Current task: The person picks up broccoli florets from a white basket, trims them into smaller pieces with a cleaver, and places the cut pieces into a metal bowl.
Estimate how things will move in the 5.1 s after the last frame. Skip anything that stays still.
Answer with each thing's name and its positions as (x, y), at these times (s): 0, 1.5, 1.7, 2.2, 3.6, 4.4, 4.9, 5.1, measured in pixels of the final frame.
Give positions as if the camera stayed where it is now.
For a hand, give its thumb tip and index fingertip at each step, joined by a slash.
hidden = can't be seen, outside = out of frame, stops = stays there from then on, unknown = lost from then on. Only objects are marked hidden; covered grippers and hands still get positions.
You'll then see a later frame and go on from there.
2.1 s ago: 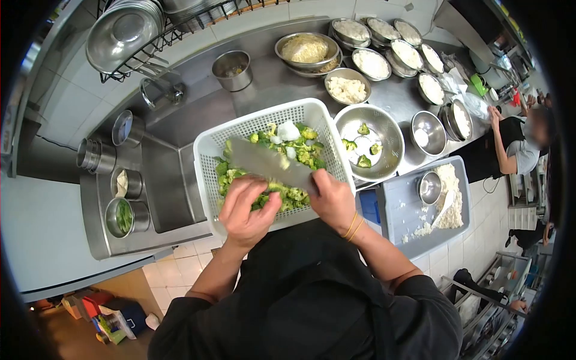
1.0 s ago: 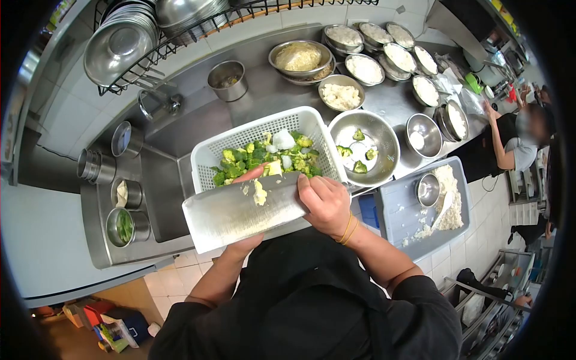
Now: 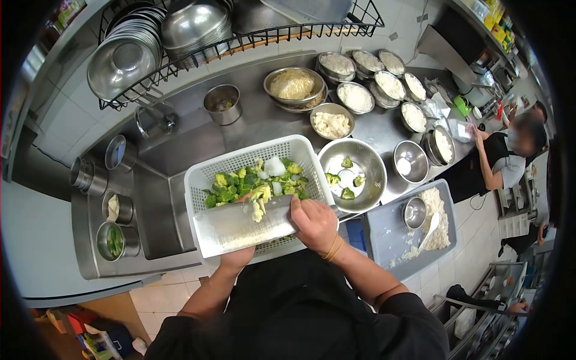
steel cleaver: (249, 224) (231, 236) (231, 236) (240, 233) (227, 238) (250, 202) (232, 241) (233, 240)
broccoli floret: (259, 193) hidden hidden hidden hidden hidden (250, 202) (249, 202)
left hand: (262, 225)/(247, 198) (253, 229)/(242, 204) (256, 227)/(246, 204) (255, 228)/(243, 208) (227, 225)/(237, 206) (228, 207)/(245, 196) (228, 212)/(237, 190) (227, 218)/(237, 189)
right hand: (295, 209)/(294, 202) (286, 235)/(279, 212) (285, 235)/(278, 212) (284, 232)/(280, 216) (283, 235)/(276, 222) (289, 219)/(293, 211) (282, 222)/(279, 216) (281, 221)/(279, 214)

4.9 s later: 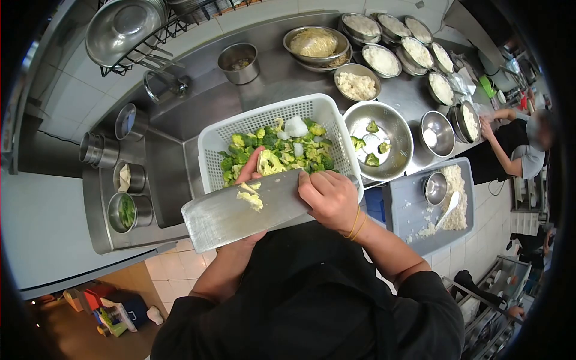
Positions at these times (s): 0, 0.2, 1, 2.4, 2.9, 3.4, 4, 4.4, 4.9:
steel cleaver: (250, 208) (251, 207) (253, 205) (298, 132) (242, 201) (305, 143) (319, 124) (308, 123) (314, 132)
broccoli floret: (270, 164) (270, 163) (266, 166) (257, 174) (282, 168) (305, 162) (379, 156) stops
left hand: (245, 176)/(256, 150) (244, 182)/(256, 149) (240, 185)/(251, 151) (246, 176)/(247, 151) (271, 189)/(252, 168) (325, 164)/(323, 154) (276, 144)/(270, 143) (276, 170)/(273, 162) (265, 161)/(259, 141)
right hand: (305, 187)/(304, 180) (305, 186)/(303, 178) (305, 181)/(305, 177) (315, 165)/(322, 165) (301, 195)/(300, 184) (322, 182)/(322, 178) (325, 138)/(324, 149) (310, 123)/(310, 134) (324, 165)/(331, 166)

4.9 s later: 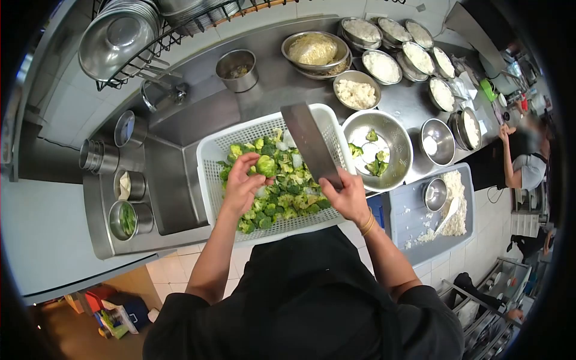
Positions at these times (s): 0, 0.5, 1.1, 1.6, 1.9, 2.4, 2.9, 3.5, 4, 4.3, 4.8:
steel cleaver: (312, 146) (259, 201) (250, 235) (261, 210) (290, 167) (251, 179) (252, 167) (391, 133) (294, 135) (294, 144) (266, 172)
broccoli floret: (265, 166) (277, 172) (270, 188) (272, 182) (258, 191) (263, 189) (278, 183) (354, 153) (362, 170) stops
left hand: (263, 174)/(257, 154) (267, 186)/(269, 164) (260, 198)/(267, 173) (268, 205)/(263, 177) (269, 198)/(255, 172) (275, 195)/(260, 163) (281, 188)/(265, 161) (355, 157)/(353, 143) (251, 156)/(245, 142) (243, 157)/(238, 147) (268, 183)/(258, 161)
right hand: (322, 179)/(329, 180) (302, 209)/(306, 193) (305, 223)/(305, 204) (306, 203)/(312, 197) (315, 194)/(324, 193) (286, 215)/(284, 183) (280, 201)/(290, 182) (369, 180)/(370, 170) (303, 147)/(305, 154) (298, 163)/(299, 163) (303, 193)/(305, 178)

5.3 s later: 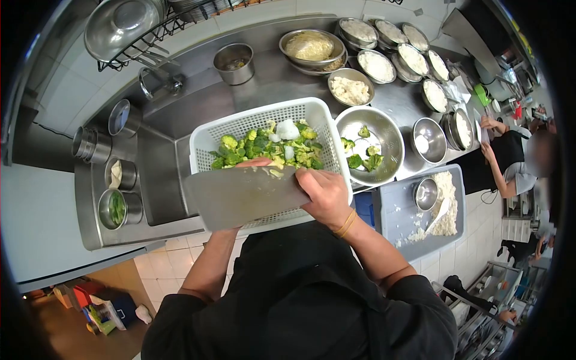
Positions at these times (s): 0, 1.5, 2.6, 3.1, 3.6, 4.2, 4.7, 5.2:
steel cleaver: (249, 194) (249, 243) (279, 172) (247, 222) (282, 154) (281, 155) (242, 235) (241, 236)
broccoli floret: hidden (271, 176) hidden (260, 172) (258, 178) (259, 168) (265, 164) (263, 170)
left hand: (260, 185)/(260, 161) (269, 185)/(263, 157) (248, 183)/(246, 163) (256, 178)/(252, 157) (250, 180)/(250, 157) (258, 176)/(257, 145) (270, 181)/(266, 141) (272, 187)/(264, 146)
right hand: (300, 187)/(298, 175) (309, 200)/(306, 190) (318, 183)/(318, 172) (301, 195)/(299, 182) (313, 172)/(319, 169) (310, 176)/(316, 171) (304, 198)/(301, 185) (306, 197)/(302, 187)

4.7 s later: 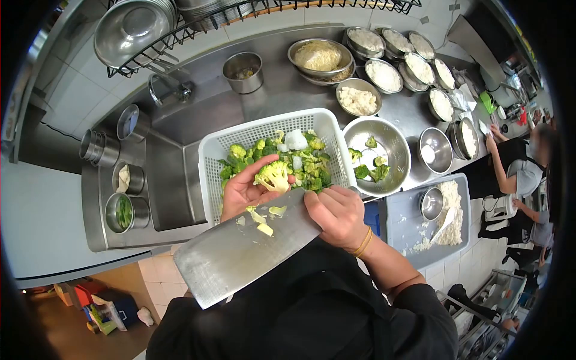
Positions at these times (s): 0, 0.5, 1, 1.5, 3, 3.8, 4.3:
steel cleaver: (250, 245) (249, 246) (274, 178) (301, 145) (241, 237) (243, 233) (265, 189)
broccoli floret: (274, 175) (272, 181) (268, 180) (264, 179) (266, 178) (269, 177) (297, 170)
left hand: (279, 193)/(275, 153) (281, 198)/(273, 158) (270, 199)/(263, 167) (267, 197)/(259, 160) (262, 185)/(259, 170) (260, 182)/(261, 168) (237, 190)/(238, 176)
right hand: (312, 210)/(309, 197) (314, 209)/(310, 199) (318, 188)/(323, 183) (299, 155)/(310, 169) (307, 210)/(303, 197) (307, 207)/(303, 195) (315, 192)/(316, 186)

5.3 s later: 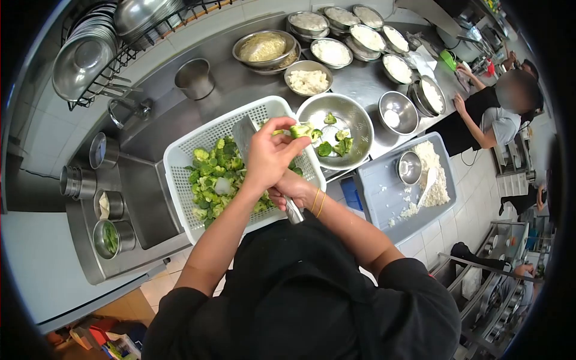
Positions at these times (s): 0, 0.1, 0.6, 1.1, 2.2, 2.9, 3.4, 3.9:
steel cleaver: (249, 144) (255, 139) (227, 155) (227, 145) (285, 137) (272, 142) (259, 135) (206, 214)
broccoli floret: (304, 133) (306, 133) (232, 179) (224, 175) (329, 137) stops
broccoli floret: hidden hidden hidden hidden hidden (247, 187) (221, 168) (230, 168)
left hand: (306, 139)/(295, 121) (310, 141)/(298, 120) (247, 164)/(233, 152) (225, 174)/(211, 166) (255, 194)/(249, 186) (245, 186)/(241, 176) (211, 167)/(216, 149) (219, 176)/(222, 158)
right hand: (262, 179)/(267, 184) (268, 181)/(270, 188) (271, 170)/(275, 164) (260, 167)/(258, 157) (286, 158)/(297, 165) (280, 173)/(283, 177) (267, 170)/(268, 174) (267, 195)/(250, 170)

